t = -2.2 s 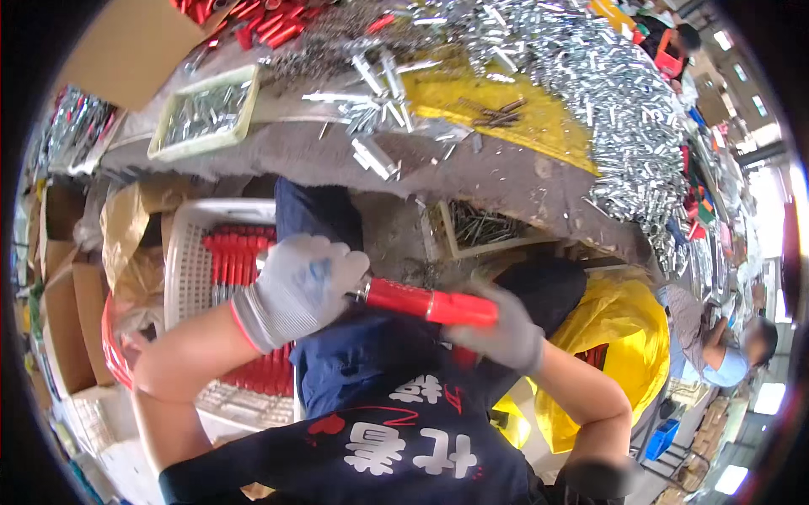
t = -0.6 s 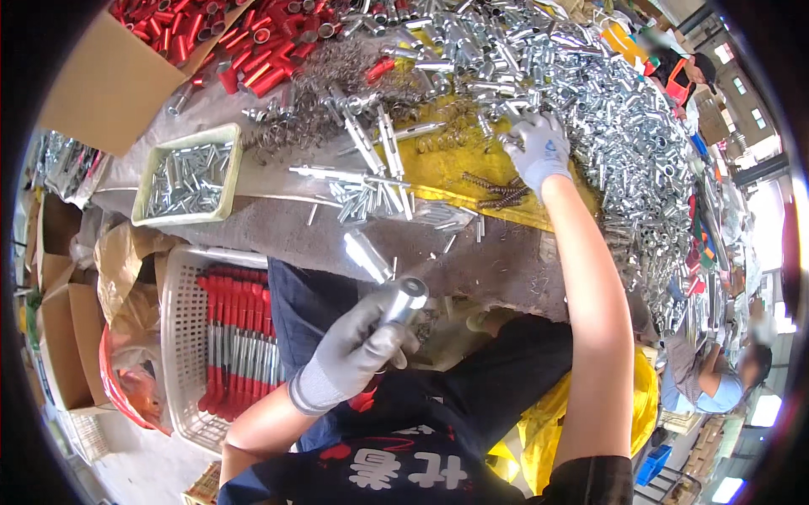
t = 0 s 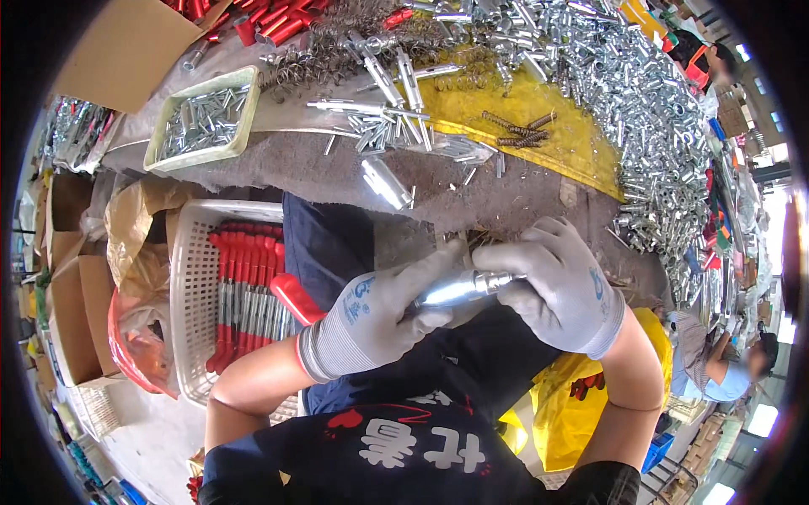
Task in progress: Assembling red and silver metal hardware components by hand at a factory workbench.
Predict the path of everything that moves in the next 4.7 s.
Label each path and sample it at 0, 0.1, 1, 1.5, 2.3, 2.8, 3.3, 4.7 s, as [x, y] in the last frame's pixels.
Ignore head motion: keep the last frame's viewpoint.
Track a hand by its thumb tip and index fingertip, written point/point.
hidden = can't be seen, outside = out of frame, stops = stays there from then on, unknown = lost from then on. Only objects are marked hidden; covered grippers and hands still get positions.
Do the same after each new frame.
red-handled silver tool: [398, 304] [405, 300] [375, 312] [389, 353] [387, 371] [366, 361] [362, 332] hidden
short silver nozzle: [498, 279] [500, 273] [463, 330] [449, 350] [473, 355] [459, 333] [278, 244] hidden
left hand: [451, 323]/[456, 247] [444, 314]/[452, 230] [366, 328]/[382, 282] [397, 366]/[411, 334] [428, 380]/[444, 343] [418, 366]/[428, 324] [263, 228]/[294, 222] [458, 280]/[454, 278]
right hand: [500, 293]/[490, 263] [486, 285]/[481, 249] [517, 238]/[528, 218] [438, 359]/[437, 322] [467, 362]/[466, 342] [456, 329]/[455, 326] [427, 384]/[413, 359] [428, 320]/[427, 306]

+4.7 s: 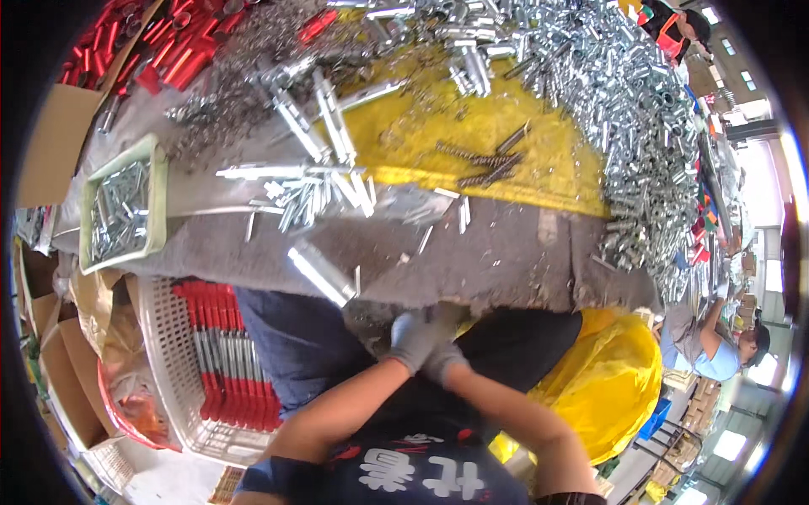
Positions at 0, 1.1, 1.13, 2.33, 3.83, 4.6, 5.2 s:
silver inner cylinder: [322, 271] [322, 271] [322, 271] hidden [275, 300] [223, 368] [350, 402]
silver piston rod: [278, 172] hidden hidden [307, 148] hidden [338, 353] [403, 397]
wide coil spring: hidden hidden hidden hidden [403, 121] [446, 350] [458, 351]
left hand: [432, 307]/[429, 302] [247, 335]/[244, 331] [259, 335]/[255, 333] [337, 277]/[358, 246] [393, 269]/[378, 238] [150, 297]/[190, 306] [369, 368]/[400, 334]
right hand: [406, 349]/[404, 333] [430, 246]/[434, 204] [428, 247]/[432, 206] [376, 132]/[405, 128] [422, 135]/[406, 117] [479, 360]/[456, 309] [477, 361]/[468, 326]

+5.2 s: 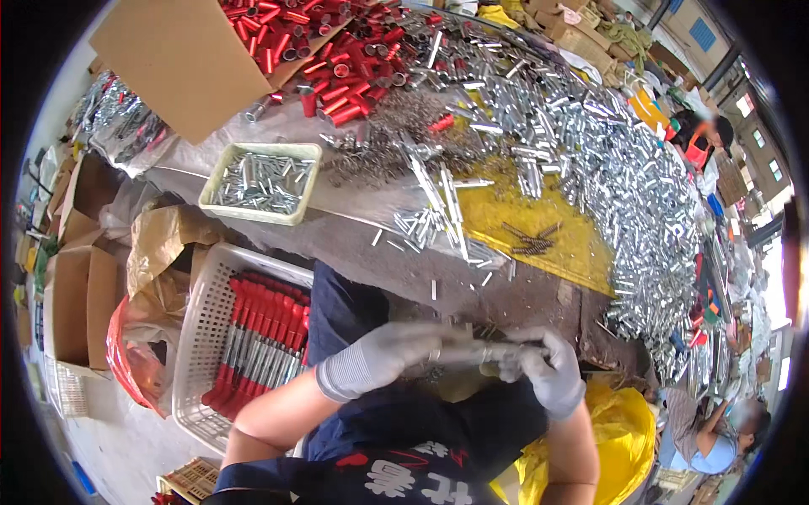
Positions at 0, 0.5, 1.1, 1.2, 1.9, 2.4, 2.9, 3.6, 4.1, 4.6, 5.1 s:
silver inner cylinder: [427, 355] [357, 359] [358, 359] [363, 360] [412, 401] [428, 412] hidden hidden hidden hidden hidden
long silver outer tube: [435, 49] [435, 49] [435, 49] [451, 65] [577, 218] [459, 372] [426, 406] [417, 409] [414, 423] [402, 378] [418, 391]
red metal sleeve: [345, 115] [345, 115] [345, 115] [345, 115] [345, 115] [345, 115] [345, 115] [345, 115] [345, 115] [345, 115] [403, 162]
left hand: [439, 344]/[460, 333] [366, 366]/[371, 363] [356, 362]/[365, 364] [367, 366]/[373, 361] [417, 405]/[425, 393] [436, 426]/[424, 410] [433, 393]/[438, 369] [423, 394]/[432, 390] [427, 399]/[434, 392] [409, 386]/[414, 377] [417, 402]/[427, 406]
right hand: [511, 356]/[504, 342] [479, 95]/[479, 88] [433, 70]/[441, 77] [443, 65]/[452, 70] [599, 218]/[602, 193] [480, 343]/[482, 331] [428, 405]/[443, 392] [482, 348]/[476, 341] [421, 425]/[426, 422] [354, 134]/[348, 122] [407, 192]/[417, 159]

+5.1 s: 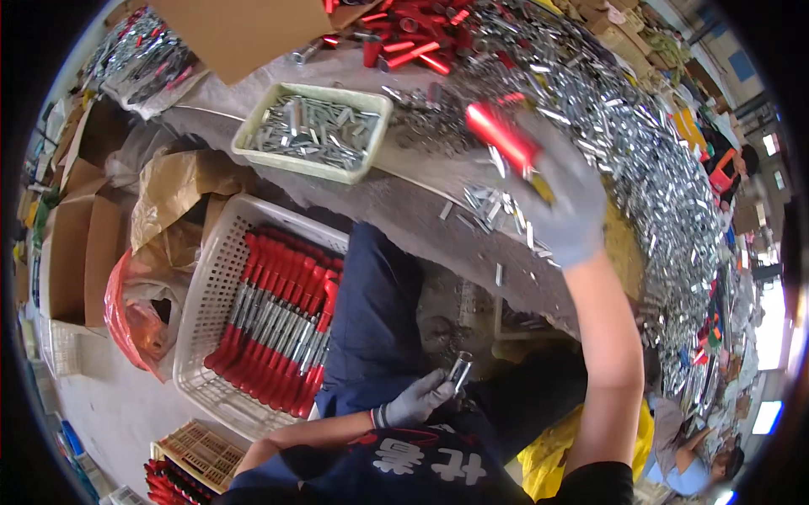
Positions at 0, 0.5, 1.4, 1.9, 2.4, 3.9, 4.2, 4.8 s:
long silver outer tube: [456, 376] [477, 372] [472, 365] [487, 389] hidden [403, 438] [405, 432] [391, 347]
red metal sleeve: [502, 136] [562, 357] [493, 320] [520, 392] [443, 382] [445, 454] [454, 444] [467, 387]
narrow dark coil spring: hidden hidden [618, 237] [563, 405] [423, 370] hidden hidden hidden
red pistol-grip handle: hidden hidden hidden hidden [539, 457] [559, 440] [561, 438] [508, 418]
left hand: [450, 386]/[457, 390] [478, 387]/[469, 383] [501, 359]/[499, 335] [506, 401]/[504, 384] [447, 391]/[460, 384] [421, 477]/[420, 462] [429, 466]/[421, 449] [423, 374]/[433, 361]
right hand: [497, 169]/[511, 135] [556, 369]/[589, 331] [618, 243]/[619, 230] [558, 414]/[565, 394] [531, 443]/[530, 441] [519, 455]/[508, 463] [527, 455]/[517, 459] [500, 413]/[487, 410]

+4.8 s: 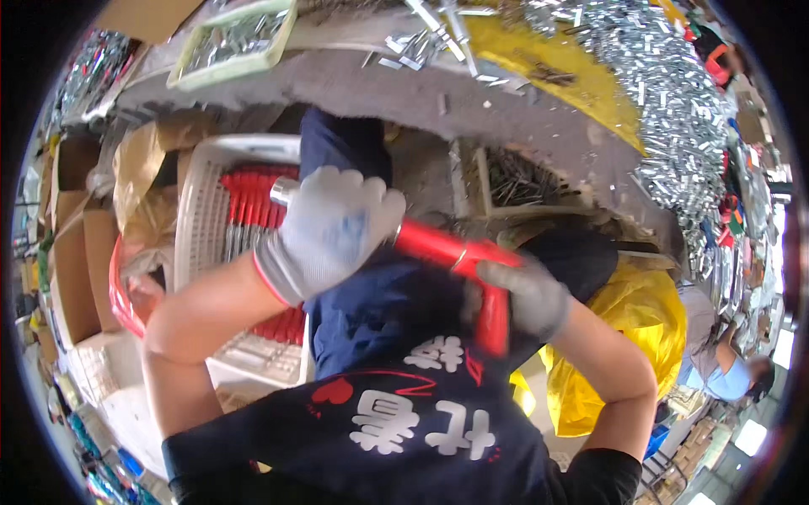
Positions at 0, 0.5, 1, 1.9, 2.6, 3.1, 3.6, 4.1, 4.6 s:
long silver outer tube: [331, 210] [359, 245] [385, 200] [523, 115] [512, 211] [530, 219] [536, 205] [536, 217] [556, 217]
red metal sleeve: [429, 244] [432, 270] [456, 245] [519, 187] hidden hidden hidden hidden hidden
red pistol-grip handle: [494, 284] [499, 300] [506, 288] [523, 212] [465, 204] [431, 200] [428, 193] [413, 188] [439, 167]
short silver nozzle: hidden hidden hidden hidden [667, 148] [597, 206] [628, 192] [593, 213] [606, 215]
left hand: [376, 237]/[383, 220] [390, 254]/[399, 232] [405, 231]/[408, 221] [530, 105]/[528, 124] [525, 220]/[521, 195] [542, 249]/[533, 205] [550, 233]/[547, 177] [552, 247]/[552, 196] [540, 236]/[573, 186]
right hand: [480, 275]/[466, 277] [484, 313]/[476, 285] [494, 293]/[488, 270] [646, 158]/[644, 139] [656, 147]/[653, 138] [599, 220]/[582, 194] [632, 196]/[612, 171] [587, 227]/[593, 204] [591, 223]/[594, 185]

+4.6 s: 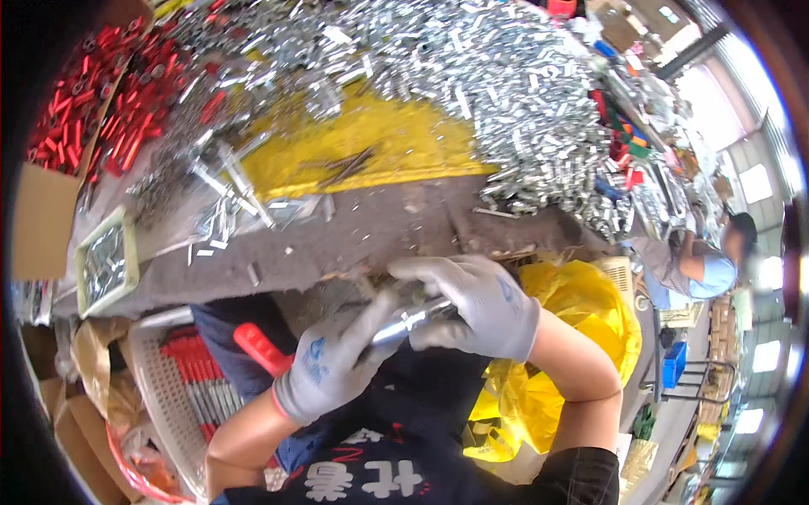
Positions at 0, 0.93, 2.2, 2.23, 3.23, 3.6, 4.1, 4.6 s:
long silver outer tube: [391, 330] [321, 408] [332, 416] [333, 416] [299, 338] [382, 329] hidden hidden
red metal sleeve: hidden hidden hidden hidden [343, 352] [401, 340] [381, 345] hidden
red pistol-grip handle: [263, 350] [223, 429] [230, 430] [230, 432] [391, 379] [431, 354] [407, 350] [394, 351]
short silver nozzle: [436, 308] [355, 389] [365, 402] [367, 401] [270, 324] hidden hidden hidden
left hand: [388, 348]/[391, 296] [330, 426]/[327, 382] [339, 430]/[341, 390] [340, 431]/[343, 390] [253, 304]/[264, 302] [368, 311]/[384, 307] [369, 324]/[381, 324] [383, 314]/[381, 317]
right hand: [422, 325]/[409, 286] [393, 407]/[352, 382] [374, 408]/[356, 392] [377, 410]/[358, 393] [383, 375]/[378, 361] [412, 362]/[417, 341] [385, 361]/[389, 342] [368, 358]/[365, 341]

